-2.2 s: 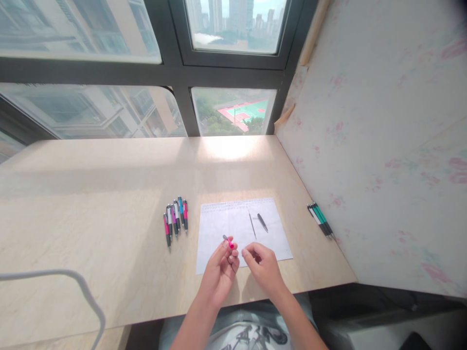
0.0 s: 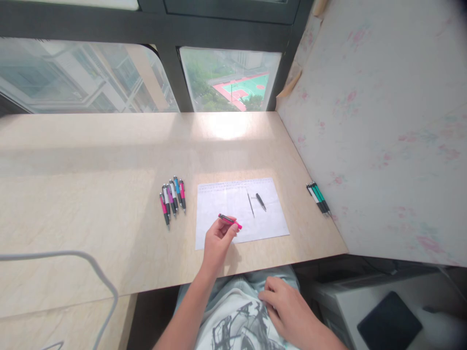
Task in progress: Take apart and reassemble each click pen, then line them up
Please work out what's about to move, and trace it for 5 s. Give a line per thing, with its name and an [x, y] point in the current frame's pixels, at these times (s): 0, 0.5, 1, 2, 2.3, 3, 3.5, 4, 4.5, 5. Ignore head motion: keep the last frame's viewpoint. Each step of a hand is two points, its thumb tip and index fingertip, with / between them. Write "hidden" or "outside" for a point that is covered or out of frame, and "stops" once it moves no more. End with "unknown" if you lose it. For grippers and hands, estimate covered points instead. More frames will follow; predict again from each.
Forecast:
pink click pen barrel: [231, 222] [231, 222] [225, 219] [232, 216] [240, 210] [241, 203] [241, 203] [241, 203] [235, 205] [218, 218]
left hand: [238, 225]/[235, 221] [239, 226]/[236, 222] [232, 224]/[231, 220] [237, 222]/[234, 219] [233, 222]/[231, 216] [232, 228]/[236, 225] [232, 231]/[234, 233] [231, 233]/[234, 233] [228, 227]/[230, 226] [222, 220]/[224, 220]
right hand: [272, 303]/[265, 312] [267, 298]/[259, 301] [263, 256]/[258, 259] [242, 229]/[239, 228] [244, 221]/[243, 223] [254, 217]/[252, 219] [274, 221]/[271, 223] [257, 220]/[254, 219] [242, 214]/[241, 215] [251, 206]/[249, 203]

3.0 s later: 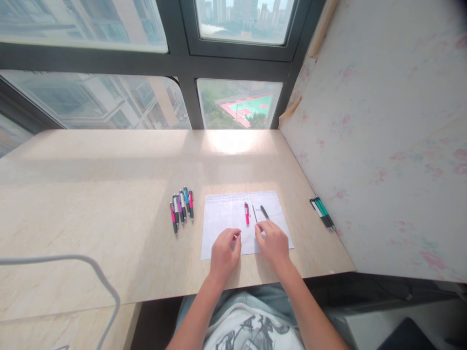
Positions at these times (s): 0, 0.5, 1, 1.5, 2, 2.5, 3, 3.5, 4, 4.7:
pink click pen barrel: [247, 214] [247, 214] [247, 214] [241, 215] [226, 227] [227, 229] [233, 229] [236, 228] [231, 226] [231, 227]
thin ink refill: [255, 215] [255, 215] [255, 215] [255, 215] [255, 215] [255, 215] [255, 215] [255, 215] [255, 215] [247, 223]
left hand: [238, 238]/[243, 235] [238, 241]/[240, 244] [237, 243]/[240, 244] [235, 237]/[237, 236] [229, 229]/[231, 229] [231, 230]/[233, 230] [238, 230]/[238, 229] [240, 231]/[240, 230] [232, 228]/[234, 227] [234, 230]/[235, 227]
right hand: [260, 228]/[258, 230] [280, 233]/[277, 235] [262, 231]/[260, 230] [248, 224]/[248, 225] [257, 217]/[255, 214] [250, 222]/[248, 223] [253, 232]/[248, 233] [250, 232]/[246, 233] [261, 231]/[262, 228] [261, 233]/[258, 235]

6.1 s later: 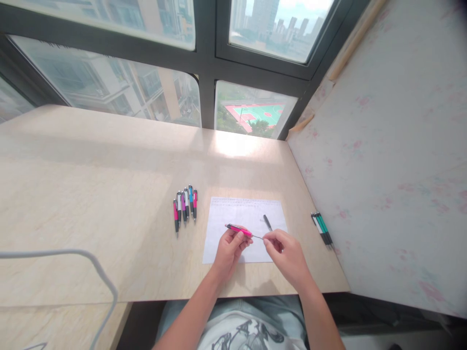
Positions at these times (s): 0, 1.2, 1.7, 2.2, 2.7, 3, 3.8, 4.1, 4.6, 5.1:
pink click pen barrel: [239, 230] [244, 239] [243, 238] [237, 233] [235, 232] [236, 231] [237, 230] [240, 232] [237, 230] [235, 230]
black pen grip section: [268, 223] [268, 223] [268, 223] [268, 223] [268, 223] [268, 223] [268, 223] [268, 223] [262, 225] [278, 233]
small pen spring: [260, 221] [260, 221] [260, 221] [260, 221] [258, 218] [261, 221] [265, 232] [259, 233] hidden hidden
left hand: [244, 233]/[246, 232] [251, 244]/[251, 239] [249, 239]/[250, 239] [241, 234]/[243, 232] [238, 234]/[240, 231] [239, 232]/[240, 230] [241, 232]/[241, 229] [243, 234]/[244, 231] [241, 233]/[241, 229] [238, 231]/[239, 229]
right hand: [268, 241]/[265, 246] [268, 243]/[269, 249] [268, 244]/[266, 248] [279, 225]/[270, 227] [266, 224]/[261, 225] [265, 225]/[260, 224] [270, 235]/[268, 234] [263, 236]/[261, 235] [270, 232]/[267, 230] [288, 238]/[286, 234]

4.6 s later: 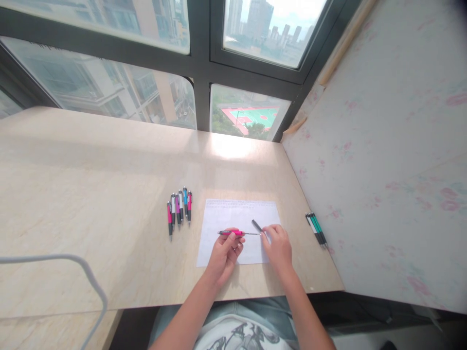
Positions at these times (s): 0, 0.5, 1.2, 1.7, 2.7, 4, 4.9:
black pen grip section: [258, 227] [272, 234] [273, 238] [259, 240] [258, 236] [259, 240] [260, 242]
left hand: [235, 235]/[236, 231] [233, 233]/[233, 231] [235, 236]/[235, 233] [240, 239]/[241, 237] [244, 237]/[245, 236] [245, 240]/[245, 238] [246, 241]/[246, 238]
right hand: [265, 234]/[262, 232] [282, 239]/[280, 235] [284, 242]/[282, 240] [271, 244]/[268, 241] [269, 240]/[267, 241] [265, 245]/[261, 241] [264, 246]/[261, 247]

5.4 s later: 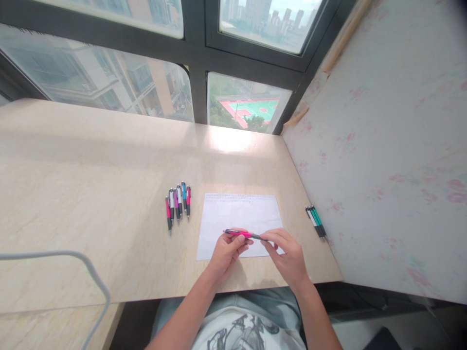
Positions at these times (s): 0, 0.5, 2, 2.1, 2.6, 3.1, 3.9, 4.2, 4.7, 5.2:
right hand: [267, 241]/[260, 240] [267, 237]/[266, 254] [266, 240]/[263, 239] [266, 239]/[265, 247] [267, 240]/[265, 253] [266, 241]/[263, 242] [266, 241]/[266, 256] [267, 237]/[270, 258] [266, 238]/[266, 259] [262, 241]/[260, 257]

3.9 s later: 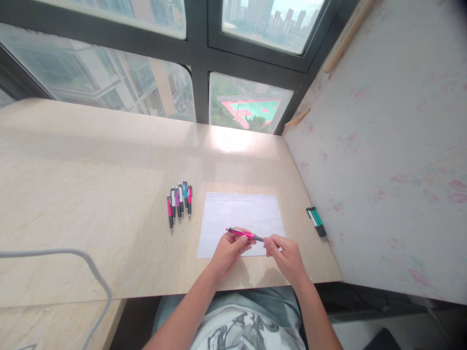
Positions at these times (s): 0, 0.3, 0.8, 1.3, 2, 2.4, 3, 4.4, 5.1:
pink click pen barrel: [242, 233] [241, 234] [241, 230] [240, 231] [247, 231] [267, 228] [289, 222] [291, 221] [292, 217]
black pen grip section: [260, 239] [260, 240] [259, 239] [257, 242] [251, 257] [256, 249] [272, 234] [274, 232] [277, 230]
left hand: [248, 237]/[249, 234] [247, 237]/[249, 235] [247, 234]/[248, 237] [247, 234]/[248, 233] [251, 237]/[254, 238] [259, 241]/[261, 244] [232, 232]/[234, 232] [234, 235]/[238, 235] [235, 236]/[238, 237]
right hand: [267, 240]/[267, 254] [267, 236]/[270, 257] [266, 237]/[267, 257] [263, 240]/[260, 256] [258, 243]/[251, 238] [267, 229]/[260, 226] [288, 224]/[298, 215] [290, 222]/[302, 214] [289, 217]/[289, 216]

